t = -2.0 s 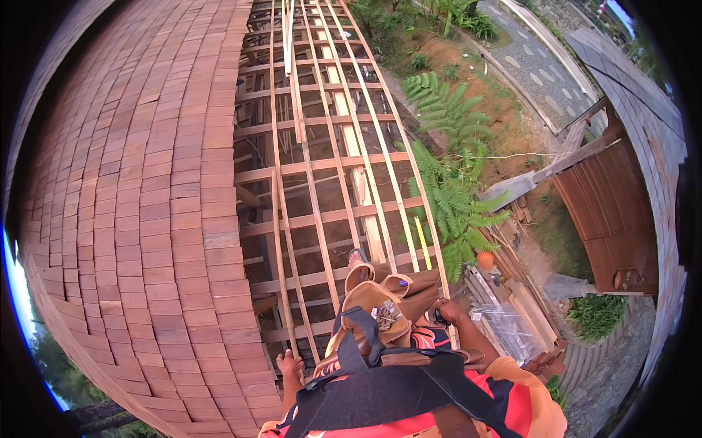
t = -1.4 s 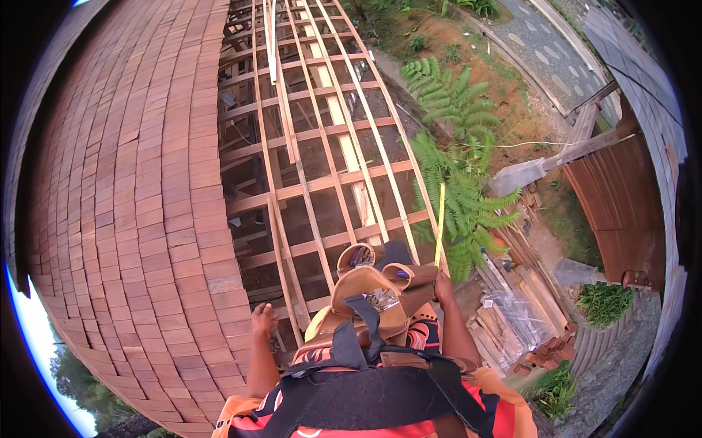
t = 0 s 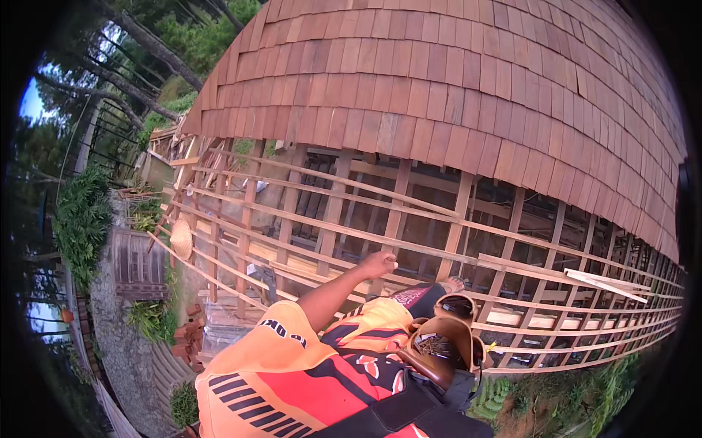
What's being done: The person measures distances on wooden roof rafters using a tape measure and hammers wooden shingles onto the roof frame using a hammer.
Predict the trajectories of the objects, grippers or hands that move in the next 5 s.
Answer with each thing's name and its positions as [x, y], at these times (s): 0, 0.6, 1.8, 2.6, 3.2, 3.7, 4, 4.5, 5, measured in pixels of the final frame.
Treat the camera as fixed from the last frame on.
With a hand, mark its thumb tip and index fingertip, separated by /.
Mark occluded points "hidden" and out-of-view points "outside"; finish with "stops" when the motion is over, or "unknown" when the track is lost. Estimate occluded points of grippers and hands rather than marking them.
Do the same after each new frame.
yellow tape measure with dark case: [486, 349] [486, 348] [354, 181] [383, 217] [308, 188] [229, 198] [194, 228] [206, 255] [234, 264]
left hand: [396, 265]/[393, 258] [295, 295]/[292, 296] [276, 276]/[278, 280] [300, 342]/[303, 346] [244, 280]/[248, 283] [195, 255]/[203, 249] [186, 251]/[199, 248] [204, 274]/[200, 263] [237, 282]/[230, 271]
right hand: [459, 383]/[448, 384] [500, 333]/[490, 340] [347, 164]/[353, 177] [374, 200]/[380, 210] [295, 178]/[304, 181] [220, 200]/[228, 199] [189, 231]/[197, 236] [191, 231]/[201, 232] [205, 214]/[208, 213]

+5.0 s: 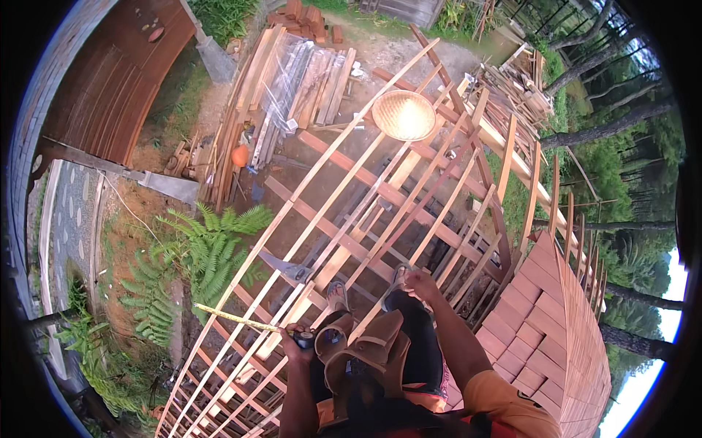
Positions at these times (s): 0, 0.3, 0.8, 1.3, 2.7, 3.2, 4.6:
yellow tape measure with dark case: [302, 339] [318, 310] [338, 308] [305, 346] [410, 405] [359, 427] outside
hammer with wooden handle: [374, 215] [374, 215] [385, 210] [384, 229] [253, 328] [268, 313] [203, 392]
left hand: [278, 329]/[295, 327] [299, 302]/[314, 302] [316, 303]/[332, 302] [279, 349]/[293, 338] [401, 415]/[402, 402] [345, 436]/[347, 424] outside
right hand: [407, 276]/[406, 277] [375, 247]/[378, 242] [372, 223]/[375, 218] [394, 248]/[391, 229] [263, 330]/[266, 317] [274, 316]/[278, 304] [204, 393]/[201, 384]

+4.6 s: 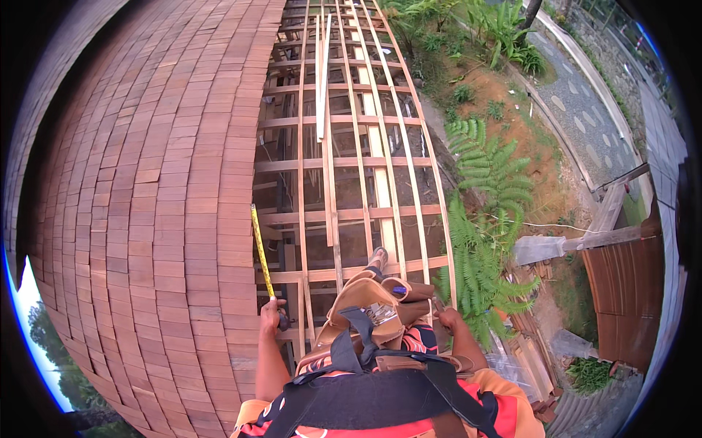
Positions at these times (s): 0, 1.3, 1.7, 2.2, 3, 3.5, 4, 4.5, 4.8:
yellow tape measure with dark case: [282, 319] [280, 164] [288, 188] [305, 156] [314, 140] [317, 100] [325, 123] [313, 158] [316, 157]
hammer with wooden handle: [434, 307] [424, 199] [433, 189] [434, 158] [434, 133] [423, 110] [438, 137] [393, 139] [375, 152]
left hand: [273, 296]/[285, 303] [281, 145]/[287, 159] [278, 172]/[290, 181] [295, 143]/[307, 151] [307, 130]/[316, 139] [299, 94]/[311, 99] [305, 120]/[318, 123] [297, 153]/[309, 155] [303, 149]/[312, 154]
right hand: [434, 313]/[442, 319] [423, 199]/[421, 210] [424, 186]/[426, 190] [431, 152]/[439, 164] [427, 129]/[435, 137] [424, 113]/[433, 117] [439, 141]/[446, 143] [392, 143]/[395, 146] [374, 157]/[379, 158]

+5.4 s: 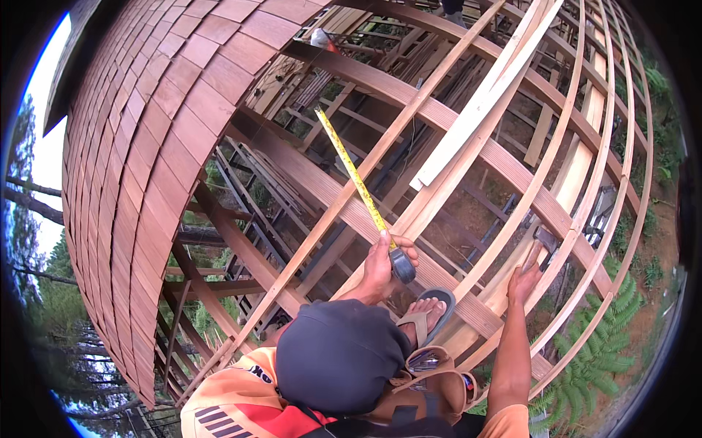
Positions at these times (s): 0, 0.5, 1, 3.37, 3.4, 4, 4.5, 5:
yellow tape measure with dark case: [401, 264] [437, 255] [515, 315] [529, 351] [531, 351] [555, 382] [556, 377] [564, 380]
left hand: [383, 231]/[409, 243] [422, 225]/[441, 231] [412, 212]/[433, 213] [340, 172]/[337, 178] [343, 168]/[339, 174] [338, 151]/[341, 159] [347, 151]/[349, 159] [309, 171]/[314, 178]
right hand: [519, 268]/[536, 260] [432, 266]/[443, 241] [508, 326]/[512, 301] [526, 352]/[532, 337] [526, 352]/[533, 337] [548, 378]/[555, 372] stops

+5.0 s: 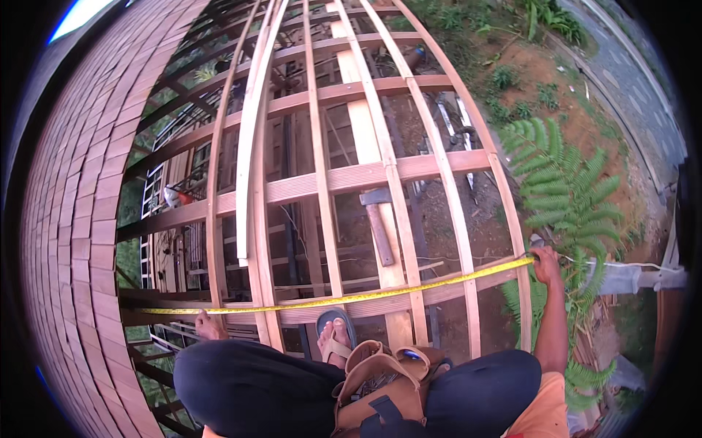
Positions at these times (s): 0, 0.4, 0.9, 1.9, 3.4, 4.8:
yellow tape measure with dark case: [536, 256] [422, 315] [301, 313] [251, 349] hidden [174, 3]
hammer with wooden handle: [378, 227] [378, 227] [378, 227] [377, 272] [499, 184] outside
left hand: [202, 312]/[210, 315] [340, 299]/[345, 302] [276, 294]/[290, 297] [240, 328]/[255, 343] [66, 45]/[63, 59] outside/[186, 4]
right hand: [536, 264]/[532, 252] [414, 323]/[412, 308] [406, 258]/[412, 246] [388, 303]/[394, 280] [478, 207]/[481, 237] outside

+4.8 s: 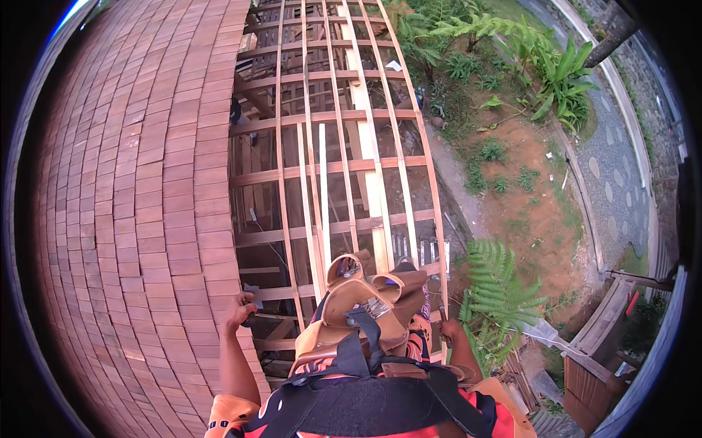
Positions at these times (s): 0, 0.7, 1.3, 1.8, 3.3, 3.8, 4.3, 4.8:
yellow tape measure with dark case: [248, 314] [238, 202] [244, 115] hidden hidden outside outside outside
hammer with wooden handle: [444, 323] [441, 161] [412, 118] [413, 69] outside outside outside outside
left hand: [255, 308]/[253, 298] [309, 247]/[312, 248] [245, 100]/[248, 105] [295, 102]/[298, 108] [289, 4]/[292, 7] outside outside outside
right hand: [436, 324]/[440, 332] [438, 175]/[444, 182] [407, 134]/[417, 143] [412, 83]/[421, 89] outside outside outside outside

